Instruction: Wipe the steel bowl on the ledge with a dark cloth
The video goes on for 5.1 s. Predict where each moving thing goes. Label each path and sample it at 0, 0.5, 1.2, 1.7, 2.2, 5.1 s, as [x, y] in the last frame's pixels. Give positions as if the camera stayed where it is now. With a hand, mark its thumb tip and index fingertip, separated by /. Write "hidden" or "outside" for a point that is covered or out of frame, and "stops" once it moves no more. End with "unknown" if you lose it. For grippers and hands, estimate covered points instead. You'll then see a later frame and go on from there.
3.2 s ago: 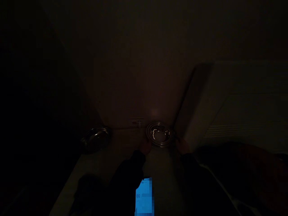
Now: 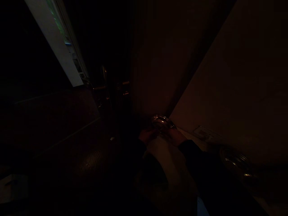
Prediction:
shallow steel bowl: [162, 124] [163, 124] [173, 125] [193, 158] [197, 161] [226, 177]
dark cloth: [153, 172] [153, 172] [153, 172] [153, 172] [153, 172] [204, 199]
left hand: [159, 129]/[157, 130] [155, 130]/[154, 131] [155, 124]/[155, 127] [182, 157]/[181, 151] [166, 153]/[161, 145] [171, 161]/[171, 157]
right hand: [163, 134]/[158, 130] [162, 132]/[157, 127] [181, 141]/[175, 139] [196, 182]/[189, 176] [197, 183]/[192, 175] outside

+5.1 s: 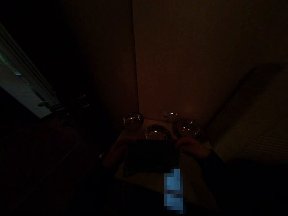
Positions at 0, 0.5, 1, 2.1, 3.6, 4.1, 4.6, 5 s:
dark cloth: [152, 156] [158, 151] [159, 155] [153, 144] [153, 145] [155, 147] [153, 146] [153, 145]
left hand: [128, 142]/[132, 140] [148, 139]/[146, 131] [160, 159]/[157, 144] [144, 137]/[146, 136] [144, 138]/[147, 138] [144, 136]/[146, 136] [142, 137]/[144, 135] [142, 136]/[143, 134]
right hand: [178, 149]/[174, 151] [164, 148]/[158, 143] [165, 150]/[161, 136] [150, 148]/[146, 144] [153, 147]/[148, 145] [152, 149]/[148, 148] stops

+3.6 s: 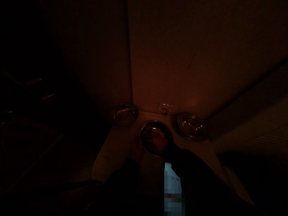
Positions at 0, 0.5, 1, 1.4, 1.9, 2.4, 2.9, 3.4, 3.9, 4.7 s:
dark cloth: [150, 142] [152, 144] [150, 143] [149, 141] [147, 137] [149, 135] [147, 138] [151, 137] [155, 137] [149, 144]
left hand: [140, 137]/[143, 135] [139, 134]/[142, 133] [138, 135]/[139, 132] [137, 133]/[139, 130] [138, 139]/[136, 134] [137, 136]/[137, 131] [136, 134]/[137, 129] stops
right hand: [150, 145]/[144, 143] [149, 148]/[144, 147] [151, 150]/[145, 149] [151, 148]/[145, 148] [145, 142]/[141, 140] [148, 140]/[145, 136] [146, 143]/[140, 139] unknown

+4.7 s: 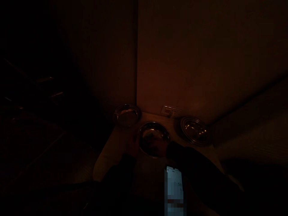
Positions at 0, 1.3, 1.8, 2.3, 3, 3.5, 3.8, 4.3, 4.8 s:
dark cloth: [151, 146] [144, 144] [145, 148] [146, 151] [151, 154] [159, 157] [151, 156] [148, 153] [157, 156]
left hand: [139, 134]/[139, 130] [137, 137]/[139, 133] [138, 135]/[141, 133] [138, 133]/[140, 132] [139, 137]/[140, 133] [140, 134]/[141, 130] [141, 133]/[142, 129] [140, 140]/[139, 134] [141, 135]/[142, 131]
right hand: [150, 151]/[145, 150] [141, 140]/[138, 139] unknown

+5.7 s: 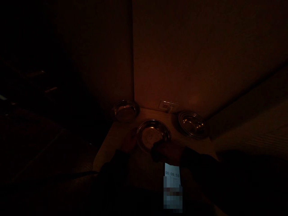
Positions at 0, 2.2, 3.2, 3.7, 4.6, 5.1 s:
dark cloth: [158, 151] [160, 145] [152, 130] [150, 135] [144, 133] [139, 128]
left hand: [140, 133]/[139, 128] [139, 128]/[140, 125] [135, 130]/[137, 127] [137, 130]/[139, 126] [134, 131]/[138, 128] [134, 130]/[138, 129]
right hand: [156, 160]/[152, 154] [160, 154]/[155, 146] [153, 130]/[148, 125] [151, 139]/[151, 126] [146, 131]/[143, 126] [140, 129]/[134, 124]

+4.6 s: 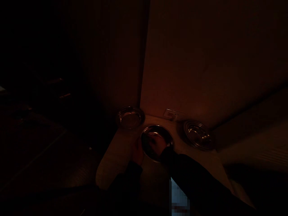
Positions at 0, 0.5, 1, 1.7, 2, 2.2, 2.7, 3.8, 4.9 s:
dark cloth: [149, 142] [144, 136] [146, 147] [162, 157] [169, 148] [161, 135] [164, 147] [160, 143] [147, 138]
right hand: [152, 140]/[148, 134] [146, 138]/[140, 131] [148, 148]/[141, 145] [169, 161]/[159, 160] [176, 151]/[168, 148] [161, 132]/[156, 128] [164, 147]/[161, 147] [155, 142]/[152, 139] [148, 139]/[143, 132]

